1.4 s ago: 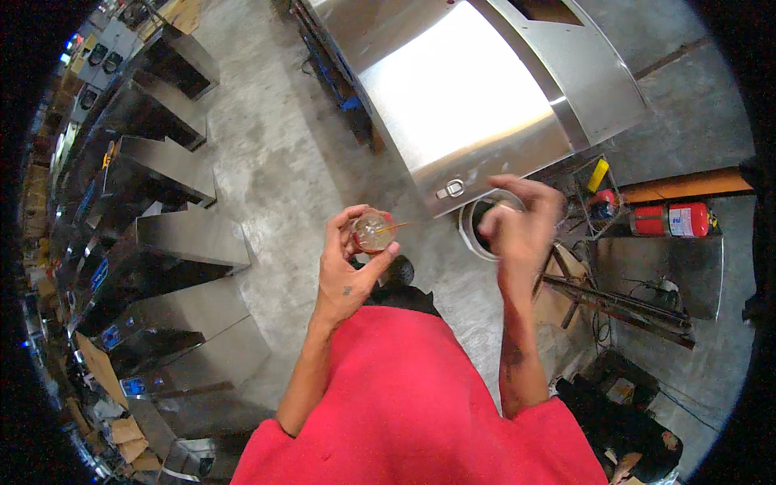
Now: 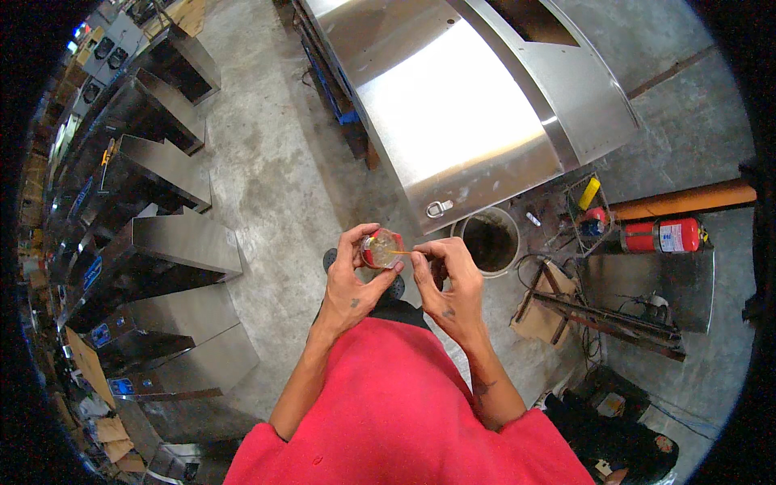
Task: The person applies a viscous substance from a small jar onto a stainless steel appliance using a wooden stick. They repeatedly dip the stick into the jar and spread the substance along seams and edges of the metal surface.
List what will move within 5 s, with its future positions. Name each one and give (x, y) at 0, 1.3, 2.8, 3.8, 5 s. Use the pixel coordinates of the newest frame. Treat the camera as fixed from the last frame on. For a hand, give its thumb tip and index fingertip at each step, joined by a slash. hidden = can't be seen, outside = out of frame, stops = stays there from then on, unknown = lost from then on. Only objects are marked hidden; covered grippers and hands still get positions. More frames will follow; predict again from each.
thin wooden stick: (399, 252) (458, 201) (392, 239) (457, 201) (456, 207)
right hand: (413, 258)/(420, 250) (466, 203)/(470, 200) (400, 254)/(400, 237) (467, 203)/(470, 199) (464, 209)/(468, 204)

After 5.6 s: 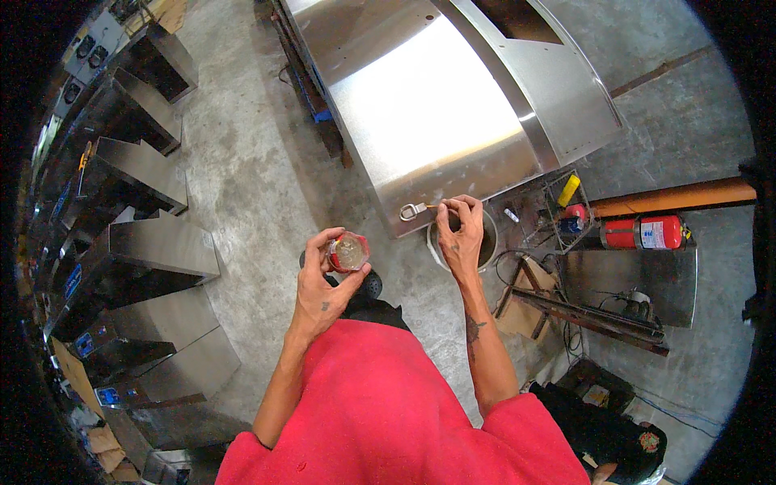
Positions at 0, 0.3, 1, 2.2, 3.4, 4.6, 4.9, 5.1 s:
small glass jar with red label: (348, 252) (348, 252) (339, 244) (165, 104) outside outside stops
thin wooden stick: (433, 205) (432, 204) (442, 198) (195, 58) outside outside stops
left hand: (366, 268)/(339, 231) (364, 269)/(339, 231) (359, 264)/(332, 225) (170, 99)/(164, 99) outside outside/(154, 3) stops
right hand: (441, 208)/(446, 205) (441, 207)/(445, 203) (454, 201)/(456, 203) (202, 49)/(205, 51) outside outside outside outside

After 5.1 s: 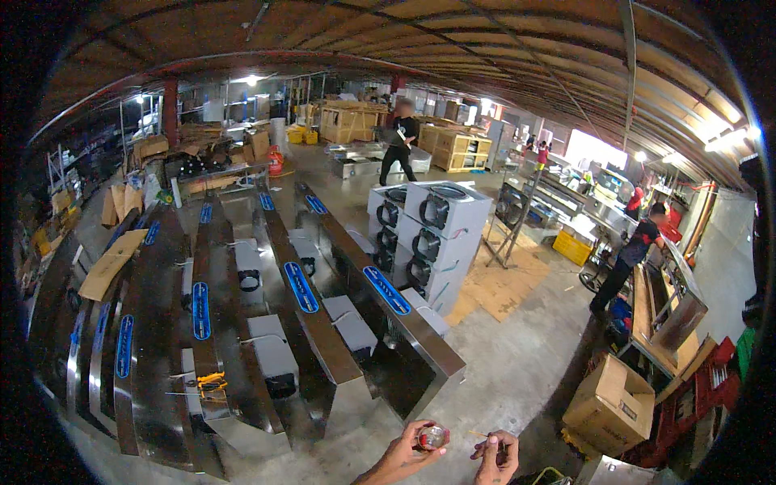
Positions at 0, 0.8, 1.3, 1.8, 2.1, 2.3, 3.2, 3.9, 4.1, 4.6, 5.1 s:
small glass jar with red label: (433, 438) (437, 436) (441, 436) (442, 437) (442, 436) (444, 437) (466, 458) (583, 464) (590, 460) (614, 448) (608, 446)
thin wooden stick: (480, 438) (481, 435) (481, 433) (477, 432) (475, 433) (474, 433) (501, 463) outside (616, 466) (630, 447) (631, 445)
left hand: (444, 452)/(430, 424) (451, 448)/(433, 421) (455, 450)/(437, 422) (456, 450)/(441, 422) (455, 450)/(440, 423) (455, 452)/(441, 424) (470, 474)/(469, 444) (584, 475)/(587, 455) (590, 471)/(591, 451) (612, 460)/(618, 438) (608, 457)/(612, 436)
right hand: (492, 439)/(490, 434) (487, 435)/(485, 431) (493, 434)/(492, 431) (490, 436)/(489, 432) (488, 436)/(488, 432) (487, 437)/(486, 433) (507, 472)/(511, 469) outside (619, 472)/(620, 472) (629, 454)/(635, 449) (631, 454)/(635, 450)

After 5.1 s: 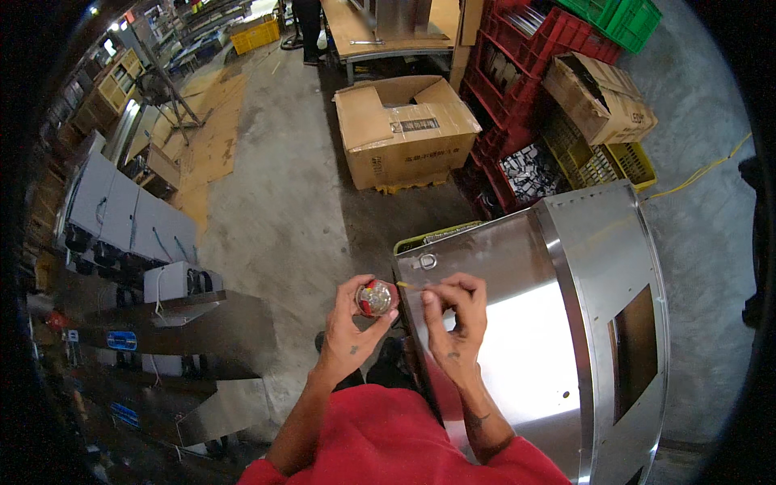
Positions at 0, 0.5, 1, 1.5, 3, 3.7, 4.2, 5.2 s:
small glass jar with red label: (376, 298) (336, 321) (329, 326) (327, 326) (331, 325) (332, 326) (333, 327) (342, 327)
thin wooden stick: (412, 286) (419, 265) (421, 267) (421, 266) (423, 266) (422, 267) (436, 258) (343, 319)
left hand: (393, 313)/(369, 277) (353, 333)/(326, 304) (345, 336)/(318, 309) (344, 336)/(317, 310) (346, 333)/(322, 308) (347, 335)/(323, 309) (348, 335)/(323, 310) (357, 340)/(332, 309)
right hand: (427, 299)/(431, 288) (428, 269)/(432, 266) (426, 271)/(431, 265) (426, 272)/(431, 264) (426, 272)/(431, 266) (426, 272)/(432, 266) (441, 257)/(447, 255) (354, 328)/(351, 317)

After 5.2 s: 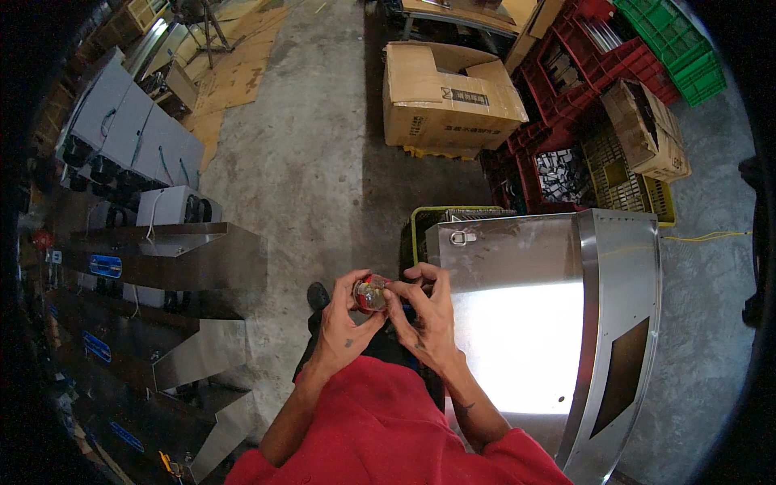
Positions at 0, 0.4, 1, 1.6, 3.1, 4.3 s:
small glass jar with red label: (372, 293) (371, 294) (368, 297) (369, 296) (372, 296) (490, 247)
thin wooden stick: (381, 286) (427, 273) (477, 237) (477, 238) (477, 237) (534, 300)
left hand: (385, 310)/(365, 271) (386, 311)/(363, 274) (384, 314)/(362, 277) (384, 311)/(362, 275) (387, 310)/(364, 274) (493, 271)/(499, 227)
right hand: (390, 297)/(392, 285) (438, 282)/(446, 275) (486, 241)/(493, 241) (486, 241)/(492, 239) (485, 242)/(490, 240) (540, 312)/(540, 314)

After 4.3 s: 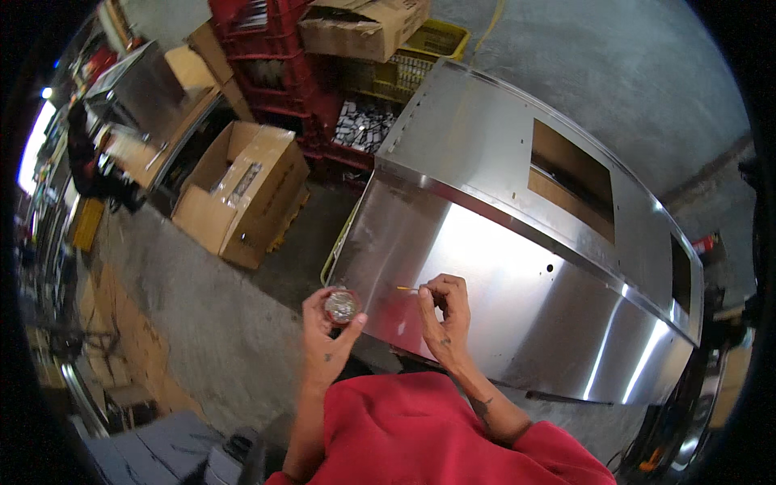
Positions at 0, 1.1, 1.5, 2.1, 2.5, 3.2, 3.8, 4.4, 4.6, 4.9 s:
small glass jar with red label: (342, 307) (338, 273) (360, 250) (338, 237) (321, 233) (327, 234) (328, 235) (330, 236) (330, 235) (334, 226)
thin wooden stick: (409, 290) (341, 267) (364, 242) (416, 143) (408, 149) (406, 147) (406, 146) (407, 146) (408, 146) (394, 157)
left hand: (361, 316)/(331, 288) (345, 295)/(341, 248) (366, 273)/(360, 227) (353, 250)/(333, 217) (338, 245)/(316, 217) (341, 246)/(320, 217) unknown
right hand: (423, 290)/(426, 290) (350, 283)/(352, 272) (373, 255)/(376, 244) (427, 139)/(431, 142) (421, 143)/(427, 147) (418, 142)/(425, 145) (419, 142)/(423, 143) (418, 141)/(424, 143) (419, 142)/(425, 144) (406, 157)/(412, 155)

